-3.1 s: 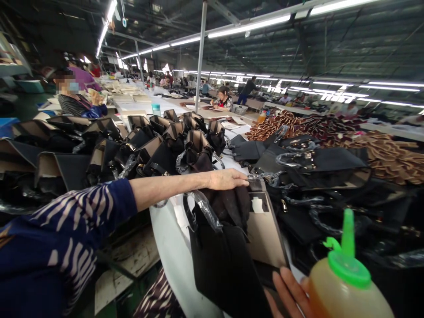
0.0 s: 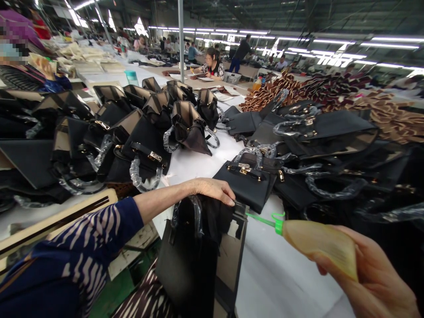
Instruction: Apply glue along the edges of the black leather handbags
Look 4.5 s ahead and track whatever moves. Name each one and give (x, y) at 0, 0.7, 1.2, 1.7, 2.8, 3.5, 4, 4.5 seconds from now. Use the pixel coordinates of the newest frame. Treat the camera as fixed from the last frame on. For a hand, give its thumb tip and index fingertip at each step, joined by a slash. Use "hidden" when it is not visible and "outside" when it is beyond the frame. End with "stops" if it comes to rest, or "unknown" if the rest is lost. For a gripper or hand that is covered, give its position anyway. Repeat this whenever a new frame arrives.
black leather handbag: (203, 253) (201, 253) (202, 253) (201, 254) (214, 236) (206, 240) (209, 233) (209, 232)
glue bottle with green nozzle: (317, 244) (317, 250) (314, 245) (316, 247) (354, 262) (342, 250) (315, 239) hidden
left hand: (235, 208)/(222, 205) (236, 209)/(223, 205) (236, 209)/(222, 204) (234, 208)/(223, 207) (254, 190)/(240, 186) (236, 196)/(234, 197) (237, 192)/(235, 194) (237, 193)/(234, 194)
right hand: (313, 255)/(327, 230) (316, 253)/(325, 233) (312, 249)/(320, 229) (315, 247)/(321, 228) (357, 268)/(355, 241) (343, 253)/(341, 231) (316, 240)/(319, 222) unknown

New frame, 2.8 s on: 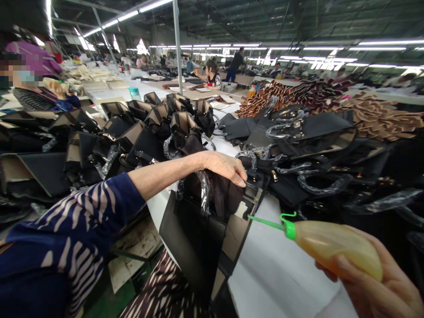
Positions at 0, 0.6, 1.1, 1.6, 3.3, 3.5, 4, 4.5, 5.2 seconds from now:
black leather handbag: (209, 230) (205, 237) (206, 231) (207, 230) (208, 227) (209, 228) (218, 198) (223, 217) (215, 216)
glue bottle with green nozzle: (334, 247) (327, 239) (302, 230) hidden (286, 286) (287, 287) (309, 270) (303, 261) (285, 249)
left hand: (244, 187)/(231, 184) (231, 195)/(230, 197) (232, 192)/(230, 194) (232, 192)/(229, 193) (230, 192)/(228, 193) (230, 190)/(227, 193) (239, 157)/(233, 160) (228, 198)/(235, 199) (234, 196)/(230, 195)
right hand: (334, 251)/(337, 229) (325, 240)/(328, 222) (301, 230)/(307, 216) unknown

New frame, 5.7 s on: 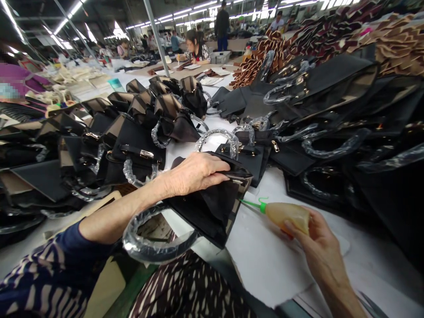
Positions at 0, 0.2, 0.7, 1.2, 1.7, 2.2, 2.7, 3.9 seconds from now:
black leather handbag: (208, 203) (208, 206) (203, 214) (201, 218) (199, 223) stops
glue bottle with green nozzle: (286, 217) (285, 220) (285, 226) (286, 229) (285, 235) (286, 236) (285, 240) (289, 262)
left hand: (228, 179)/(225, 178) (227, 182)/(224, 181) (222, 189)/(221, 187) (220, 194)/(221, 189) (219, 199)/(219, 194) (218, 204)/(217, 198) stops
right hand: (286, 218)/(293, 208) (285, 221)/(293, 210) (284, 227)/(290, 215) (285, 228)/(291, 217) (283, 235)/(288, 223) (286, 232)/(287, 226) (285, 236)/(285, 228) (289, 263)/(284, 246)

